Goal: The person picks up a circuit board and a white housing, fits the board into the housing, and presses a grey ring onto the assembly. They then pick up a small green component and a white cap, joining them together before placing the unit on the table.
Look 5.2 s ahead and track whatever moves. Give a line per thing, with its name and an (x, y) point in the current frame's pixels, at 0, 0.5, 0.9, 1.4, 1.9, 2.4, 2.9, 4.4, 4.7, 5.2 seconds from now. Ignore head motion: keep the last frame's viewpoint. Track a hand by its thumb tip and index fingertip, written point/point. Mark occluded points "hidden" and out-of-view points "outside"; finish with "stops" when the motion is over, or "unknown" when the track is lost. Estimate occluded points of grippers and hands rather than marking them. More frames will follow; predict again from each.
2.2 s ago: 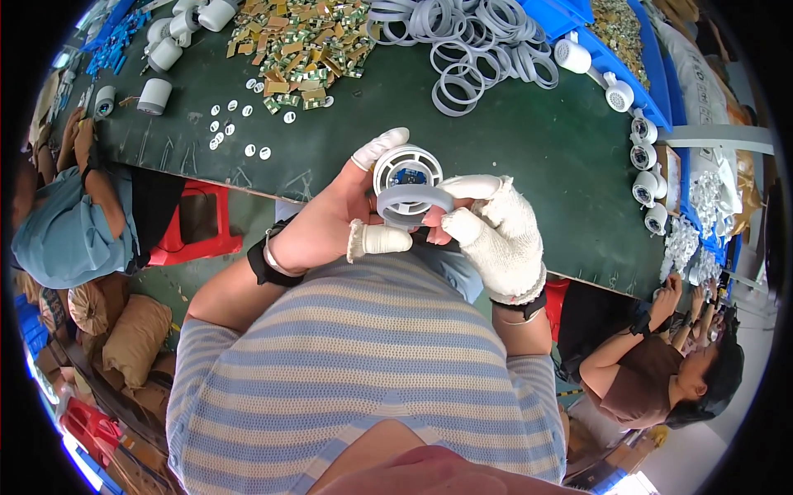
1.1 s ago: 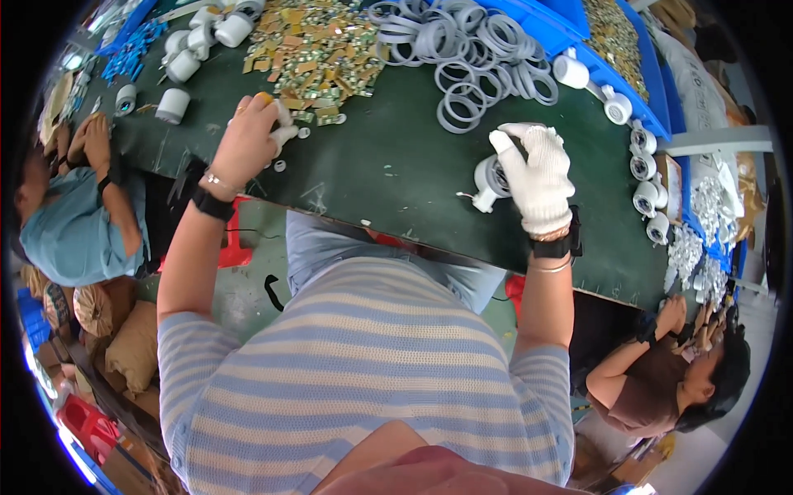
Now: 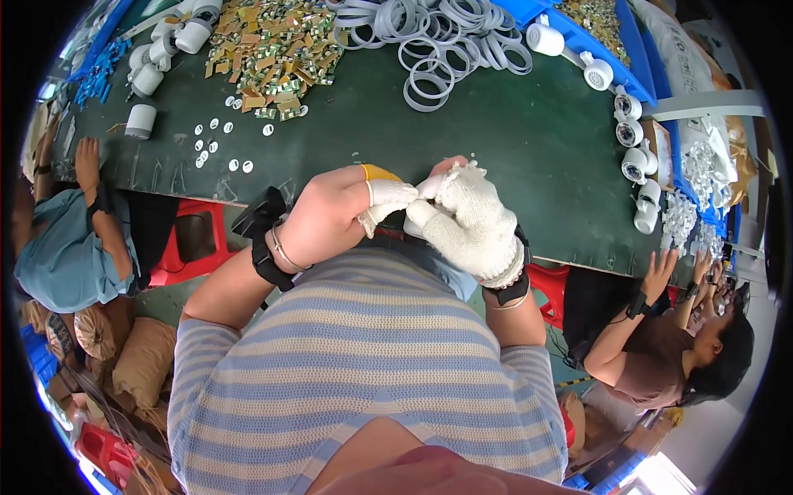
white cylindrical housing: (431, 213) (427, 226) (428, 233) (422, 224) (379, 210) (152, 81) stops
small green circuit board: hidden (401, 184) (402, 203) (397, 204) (337, 186) hidden hidden hidden hidden hidden
white cylindrical housing: hidden hidden hidden hidden hidden (637, 160) (457, 170) (373, 197) (366, 199) (366, 200)
grey plastic ring: hidden hidden hidden hidden hidden hidden (428, 92) (450, 158) (415, 176) (409, 175)
left hand: (395, 204)/(406, 189) (383, 192)/(389, 169) (389, 216)/(397, 193) (387, 214)/(390, 193) (344, 207)/(340, 178) (229, 144)/(185, 98) (361, 161)/(402, 168) (379, 224)/(387, 164) (357, 214)/(389, 172) (352, 216)/(389, 174)
right hand: (416, 211)/(417, 204) (422, 206)/(425, 198) (420, 216)/(427, 207) (410, 214)/(416, 208) (395, 218)/(401, 195) (616, 140)/(633, 147) (445, 217)/(466, 146) (500, 149)/(471, 148) (468, 159)/(427, 163) (468, 147)/(456, 137)

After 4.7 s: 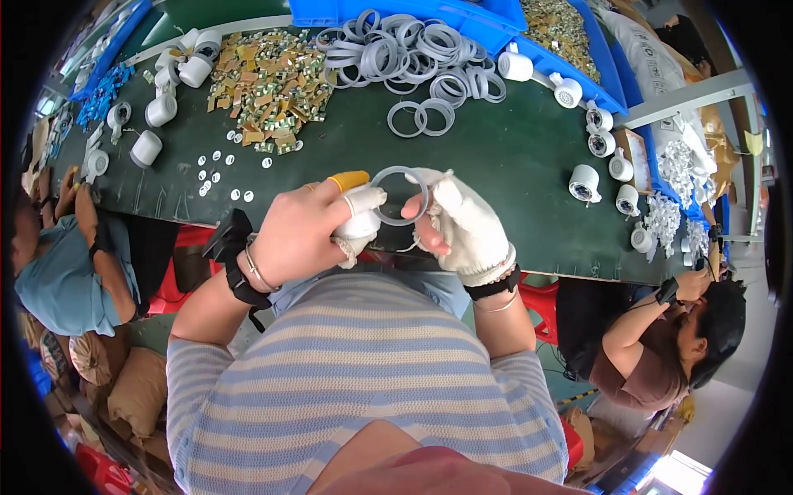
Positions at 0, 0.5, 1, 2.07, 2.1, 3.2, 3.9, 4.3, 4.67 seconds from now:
white cylindrical housing: (358, 223) (357, 223) (353, 233) (380, 191) (380, 191) (428, 208) (449, 175) (418, 231) (414, 229)
grey plastic ring: (399, 196) (394, 198) (394, 207) (385, 216) (383, 215) (435, 211) (461, 167) (428, 192) (395, 218)
small green circuit board: hidden hidden hidden hidden hidden hidden (278, 164) (374, 225) (378, 228)
left hand: (350, 237)/(377, 197) (346, 239)/(377, 199) (363, 260)/(374, 213) (383, 249)/(367, 154) (383, 248)/(365, 153) (343, 228)/(334, 172) (285, 172)/(281, 159) (374, 242)/(382, 215) (371, 242)/(379, 218)
right hand: (445, 180)/(410, 187) (446, 171)/(435, 163) (408, 238)/(404, 217) (412, 229)/(409, 212) (411, 229)/(407, 212) (432, 179)/(429, 185) (434, 204)/(439, 198) (398, 234)/(402, 235) (402, 246)/(402, 238)

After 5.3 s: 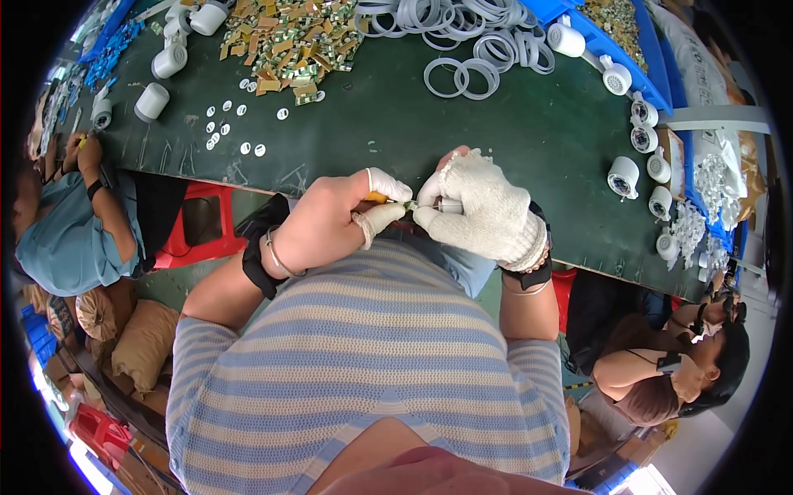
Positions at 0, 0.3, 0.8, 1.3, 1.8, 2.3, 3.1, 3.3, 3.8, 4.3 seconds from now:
white cylindrical housing: (446, 204) (448, 199) (449, 197) (448, 200) (444, 196) (442, 200) (429, 192) (420, 188) (188, 106) (152, 90)
left hand: (392, 216)/(399, 198) (397, 211)/(402, 192) (398, 211)/(409, 186) (399, 212)/(402, 191) (397, 207)/(402, 187) (394, 212)/(402, 189) (396, 209)/(399, 196) (397, 211)/(397, 196) (175, 116)/(154, 92) (277, 277)/(271, 280)
right hand: (427, 217)/(430, 210) (425, 213)/(429, 201) (430, 210)/(433, 199) (430, 209)/(433, 196) (426, 201)/(431, 190) (424, 210)/(428, 197) (418, 209)/(421, 197) (411, 206)/(421, 201) (495, 236)/(489, 222) (454, 315)/(455, 310)

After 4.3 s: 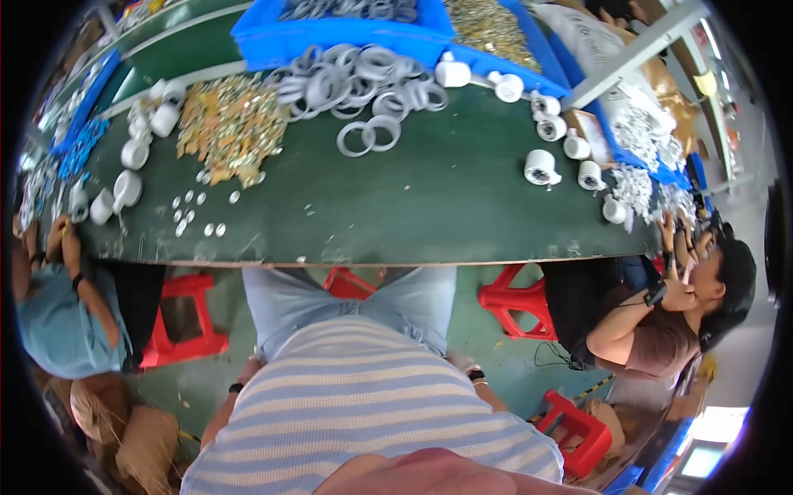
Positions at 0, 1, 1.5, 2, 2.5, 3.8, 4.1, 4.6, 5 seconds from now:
white cylindrical housing: (540, 167) (540, 167) (536, 157) (299, 235) (245, 226) (291, 204) (329, 213) stops
grey plastic ring: (356, 139) (356, 139) (356, 139) (356, 139) (356, 139) (349, 216) (342, 234) (338, 235) (346, 233)
left hand: (268, 363)/(262, 367) (211, 281)/(211, 280) (245, 299)/(245, 289) (285, 242)/(298, 209) (239, 228)/(231, 199) (269, 212)/(283, 183) (333, 266)/(312, 181) (337, 266)/(311, 181) (343, 264)/(316, 181)
right hand: (442, 359)/(443, 354) (441, 312)/(444, 314) (527, 160)/(548, 139) (325, 232)/(318, 207) (396, 226)/(396, 212) (363, 213)/(353, 202) (359, 239)/(354, 221) (356, 234)/(349, 220) (363, 233)/(358, 217)

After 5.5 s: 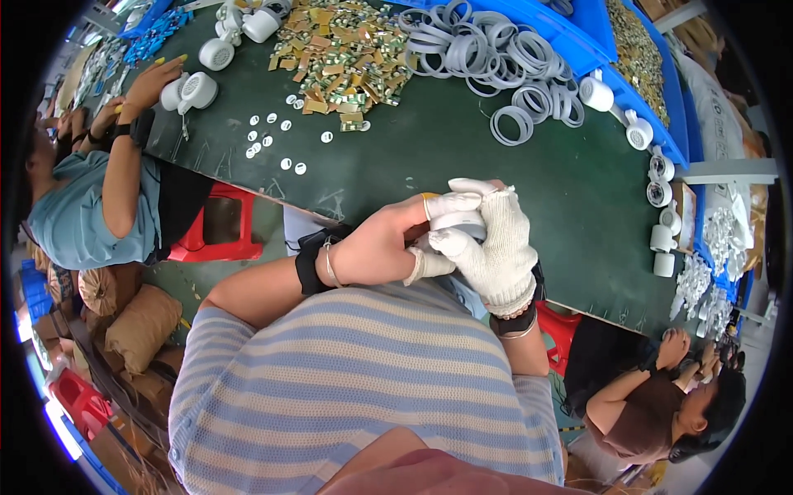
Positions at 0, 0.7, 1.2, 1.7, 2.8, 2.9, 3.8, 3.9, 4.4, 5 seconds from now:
white cylindrical housing: (456, 230) (517, 205) (513, 197) (470, 249) (454, 241) (453, 240) (201, 50) stops
grey plastic ring: (458, 222) (525, 204) (528, 187) hidden hidden hidden hidden hidden hidden hidden
small green circuit board: hidden hidden (409, 177) (456, 214) hidden hidden hidden hidden hidden hidden
white cylindrical housing: hidden hidden hidden hidden hidden hidden hidden (666, 262) (594, 132) (594, 124)
left hand: (450, 273)/(474, 202) (347, 134)/(345, 128) (396, 171)/(407, 157) (437, 219)/(445, 202) (438, 243)/(438, 230) (422, 230)/(420, 212) (233, 63)/(222, 34) (270, 108)/(254, 64) (353, 165)/(357, 134) (362, 175)/(356, 140)
right hand: (430, 243)/(457, 192) (530, 182)/(538, 173) (509, 227)/(514, 220) (473, 230)/(472, 227) (458, 245)/(460, 233) (449, 242)/(456, 212) (692, 240)/(692, 251) (683, 253)/(684, 262) (674, 189)/(675, 199) (554, 155)/(567, 111)

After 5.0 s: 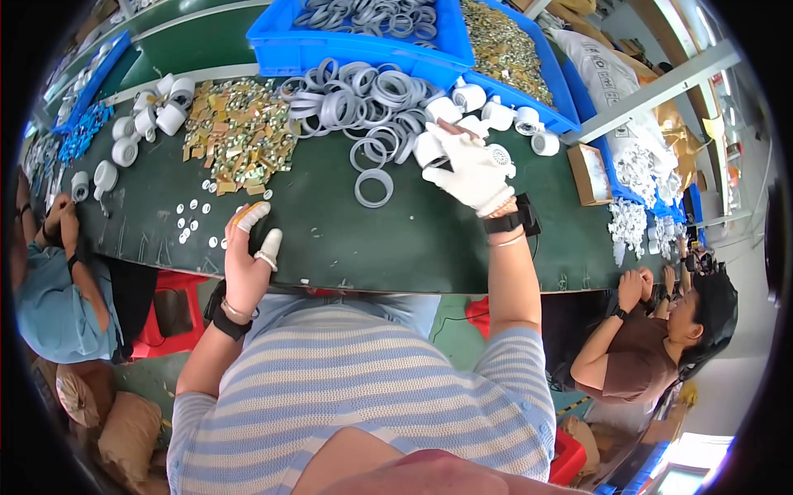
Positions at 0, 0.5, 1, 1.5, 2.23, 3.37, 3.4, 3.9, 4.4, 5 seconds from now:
white cylindrical housing: (496, 161) (495, 162) (495, 163) (491, 162) (367, 180) (276, 252) (281, 256) (317, 248) (313, 223) (321, 234)
grey plastic ring: (373, 188) (373, 188) (373, 188) (373, 188) (373, 188) (351, 222) (352, 233) (354, 231) (334, 251) (337, 256)
white cylindrical housing: hidden (487, 166) (595, 235) (596, 222) stops
left hand: (276, 237)/(264, 209) (296, 260)/(294, 225) (296, 255)/(296, 231) (296, 254)/(297, 237) (325, 252)/(321, 212) (288, 268)/(293, 221) (300, 284)/(303, 229) (312, 276)/(337, 234) (321, 274)/(315, 197) (339, 286)/(320, 204)
right hand: (435, 169)/(435, 127) (502, 166)/(491, 160) (610, 234)/(600, 232) (481, 166)/(507, 148) (351, 193)/(380, 158) (375, 237)/(364, 234) (377, 246)/(368, 244) (361, 267)/(356, 240) (365, 254)/(359, 245) (367, 258)/(355, 241)

